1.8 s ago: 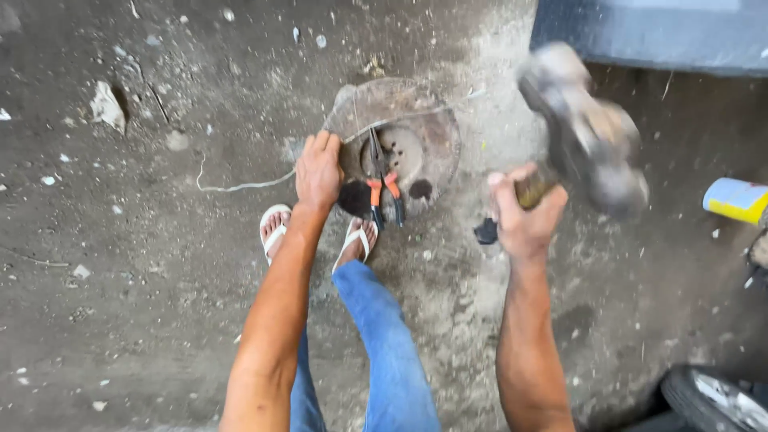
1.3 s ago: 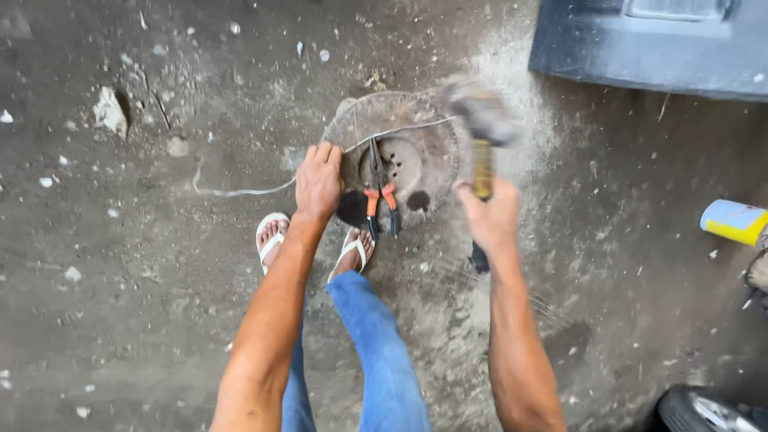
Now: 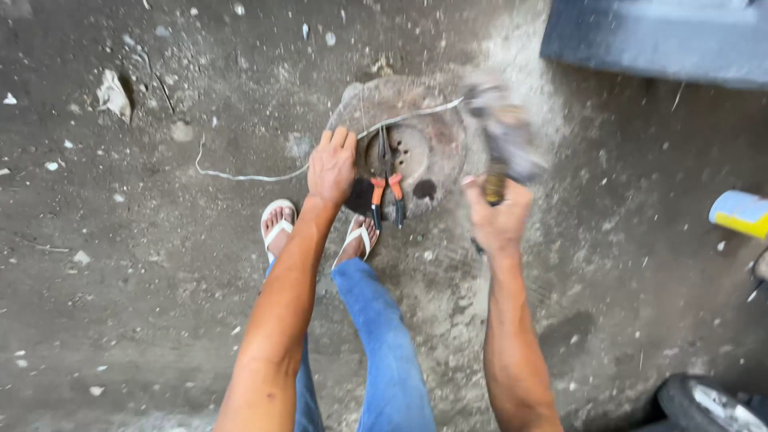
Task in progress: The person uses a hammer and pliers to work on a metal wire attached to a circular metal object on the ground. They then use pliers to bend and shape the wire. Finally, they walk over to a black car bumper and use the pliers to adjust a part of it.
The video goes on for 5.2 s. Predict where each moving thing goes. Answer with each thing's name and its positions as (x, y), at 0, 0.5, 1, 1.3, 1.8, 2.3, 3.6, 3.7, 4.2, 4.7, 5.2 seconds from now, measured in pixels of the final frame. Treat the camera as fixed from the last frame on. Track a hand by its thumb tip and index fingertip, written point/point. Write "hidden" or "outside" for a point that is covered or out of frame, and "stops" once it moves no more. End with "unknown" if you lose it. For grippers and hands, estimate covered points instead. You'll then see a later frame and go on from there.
ball-peen hammer: (497, 170) (450, 154) (433, 158) (501, 161) (470, 150) (438, 149) (453, 154) (487, 161) (451, 155) (436, 174) (450, 164)
thin metal wire: (359, 136) (359, 140) (362, 140) (360, 131) (363, 136) (367, 122) (374, 132) (377, 121) (375, 131) (377, 141) (358, 134)
left hand: (347, 158)/(349, 154) (353, 154)/(352, 148) (352, 157)/(353, 148) (353, 154)/(354, 146) (357, 149)/(357, 136) (360, 152)/(361, 140) (367, 153)/(367, 145) (368, 148)/(368, 137) (366, 147)/(367, 138) (366, 156)/(366, 149) (349, 149)/(355, 138)
right hand: (467, 184)/(473, 185) (445, 179)/(452, 176) (428, 179)/(433, 179) (466, 179)/(469, 186) (457, 173)/(464, 177) (434, 182)/(438, 183) (441, 182)/(449, 189) (452, 182)/(454, 185) (450, 189)/(456, 189) (425, 187)/(435, 192) (436, 188)/(441, 194)

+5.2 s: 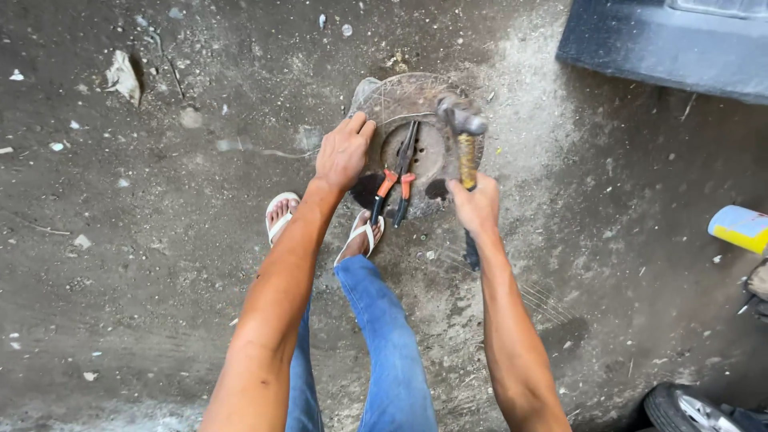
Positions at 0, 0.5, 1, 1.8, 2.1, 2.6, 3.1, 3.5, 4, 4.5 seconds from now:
ball-peen hammer: (467, 161) (502, 173) (539, 187) (455, 161) (503, 155) (465, 159) (451, 164) (536, 211) (548, 177) (497, 162)
thin metal wire: (376, 125) (382, 122) (383, 126) (384, 132) (387, 122) (388, 131) (391, 135) (396, 136) (395, 128) (397, 139)
left hand: (366, 140)/(372, 129) (364, 138)/(370, 130) (372, 130)/(372, 132) (380, 137)/(378, 137) (378, 133)/(379, 128) (381, 140)/(381, 139) (379, 134)/(385, 131) (385, 134)/(389, 130) stops
right hand: (451, 184)/(456, 190) (465, 176)/(467, 187) (489, 181)/(493, 191) (444, 179)/(449, 185) (479, 173)/(481, 182) (453, 189)/(462, 189) (439, 184)/(446, 189) (490, 189)/(497, 196) (493, 182)/(497, 193) (475, 179)/(479, 182)

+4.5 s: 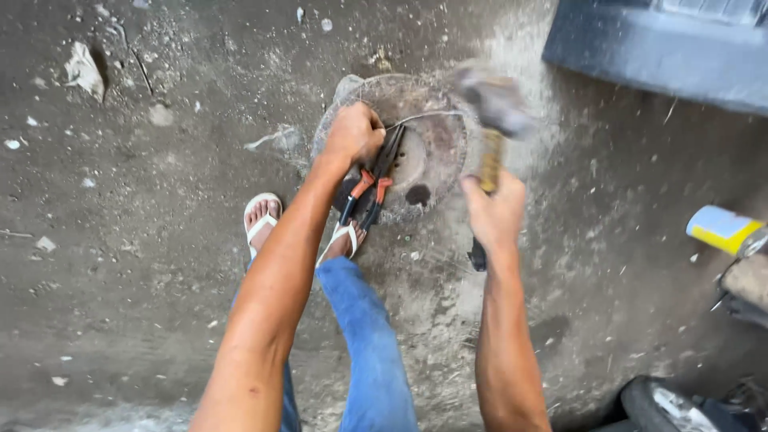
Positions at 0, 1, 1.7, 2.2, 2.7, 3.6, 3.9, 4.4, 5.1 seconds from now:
ball-peen hammer: (491, 156) (437, 161) (443, 156) (443, 153) (422, 171) stops
orange-handled long-nose pliers: (377, 178) (377, 178) (377, 178) (377, 178) (349, 187) outside hidden hidden hidden
thin metal wire: (386, 128) (386, 117) (386, 116) (314, 164) (256, 258) outside outside hidden hidden
left hand: (378, 126)/(378, 121) (381, 121)/(381, 117) (380, 132)/(382, 126) (307, 190)/(311, 185) (251, 285)/(257, 280) outside outside outside unknown
right hand: (467, 175)/(472, 178) (432, 176)/(437, 184) (431, 178)/(438, 180) (423, 170)/(442, 173) (342, 185)/(391, 165) outside unknown

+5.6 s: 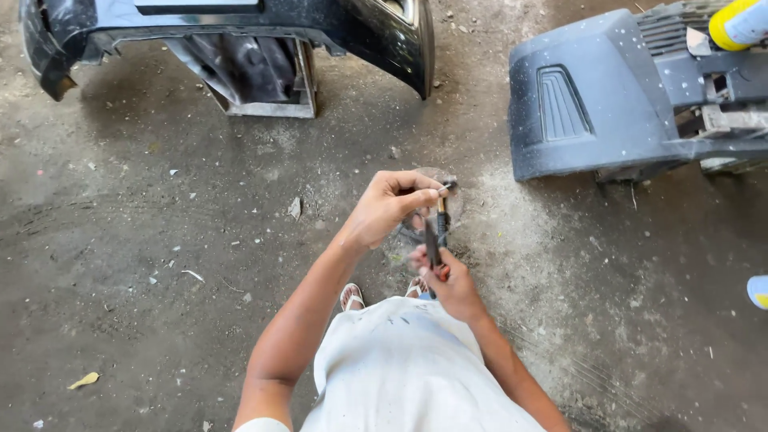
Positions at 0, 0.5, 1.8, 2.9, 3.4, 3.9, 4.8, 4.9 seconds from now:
orange-handled long-nose pliers: (436, 260) (450, 240) (437, 234) (440, 196) (442, 226) stops
thin metal wire: (414, 214) (435, 214) (414, 217) (412, 203) (409, 206) (413, 216) (393, 197) (362, 193)
left hand: (436, 194)/(444, 194) (432, 217)/(435, 216) (417, 223)/(415, 221) (412, 203)/(417, 188) (406, 212)/(413, 203) (408, 222)/(418, 212) stops
right hand: (421, 271)/(417, 255) (435, 253)/(432, 226) (433, 245)/(434, 216) (445, 210)/(438, 181) (435, 239)/(437, 213) (426, 242)/(424, 219) stops

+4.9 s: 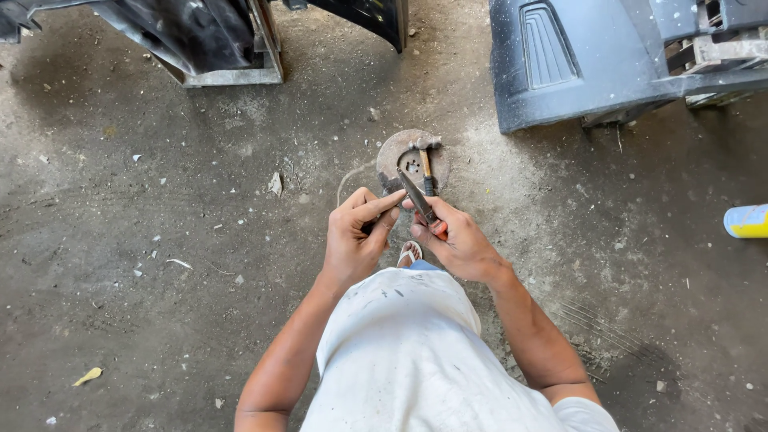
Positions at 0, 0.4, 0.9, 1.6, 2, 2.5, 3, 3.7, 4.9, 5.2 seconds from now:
orange-handled long-nose pliers: (430, 215) (425, 212) (431, 216) (432, 218) (416, 192) (431, 203) (421, 189) (418, 179) (381, 193) (380, 191)
thin metal wire: (343, 182) (398, 200) (379, 186) (385, 191) (349, 233) (311, 302) (361, 192) (337, 242) (348, 282) (349, 279)
left hand: (397, 212)/(404, 192) (397, 206)/(404, 190) (398, 213)/(406, 195) (398, 219)/(408, 196) (399, 208)/(403, 189) (419, 216)/(428, 192) (427, 202)/(406, 203) (420, 198)/(408, 178) (353, 192)/(362, 193) (358, 193)/(366, 203)
right hand: (413, 230)/(409, 203) (410, 232)/(403, 212) (419, 228)/(421, 195) (415, 225)/(416, 205) (423, 207)/(421, 180) (416, 208)/(415, 189) (413, 198)/(423, 182) (410, 186)/(419, 172) (394, 205)/(380, 165) (397, 206)/(378, 164)

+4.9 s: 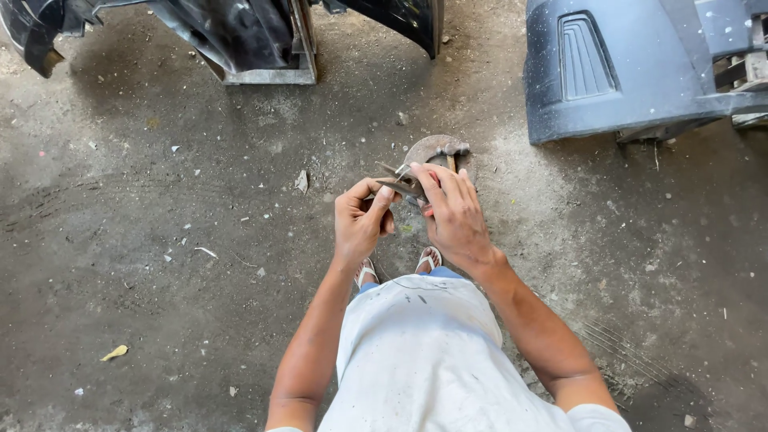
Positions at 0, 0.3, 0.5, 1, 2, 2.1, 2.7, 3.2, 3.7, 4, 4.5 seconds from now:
orange-handled long-nose pliers: (415, 191) (414, 189) (421, 191) (578, 147) (444, 185) (441, 181) (422, 188) stops
thin metal wire: (377, 276) (378, 273) (382, 275) (395, 276) (394, 279) (400, 291) (400, 288) (402, 290) (401, 288) (402, 285) (401, 281)
left hand: (387, 188)/(396, 190) (392, 190)/(399, 200) (378, 183)/(386, 186) (370, 180)/(380, 177) (376, 185)/(386, 182) (372, 186)/(383, 183) (381, 194)/(389, 203) (386, 197)/(392, 205) (383, 196)/(390, 200) (388, 197)/(394, 207) (390, 192)/(398, 197)
right hand: (427, 204)/(417, 163) (430, 204)/(415, 161) (432, 205)/(420, 164) (566, 147)/(562, 124) (429, 189)/(431, 178) (431, 192)/(434, 183) (438, 207)/(434, 159) (426, 211)/(428, 165) (423, 197)/(425, 182) (425, 196)/(423, 179) (414, 196)/(423, 184)

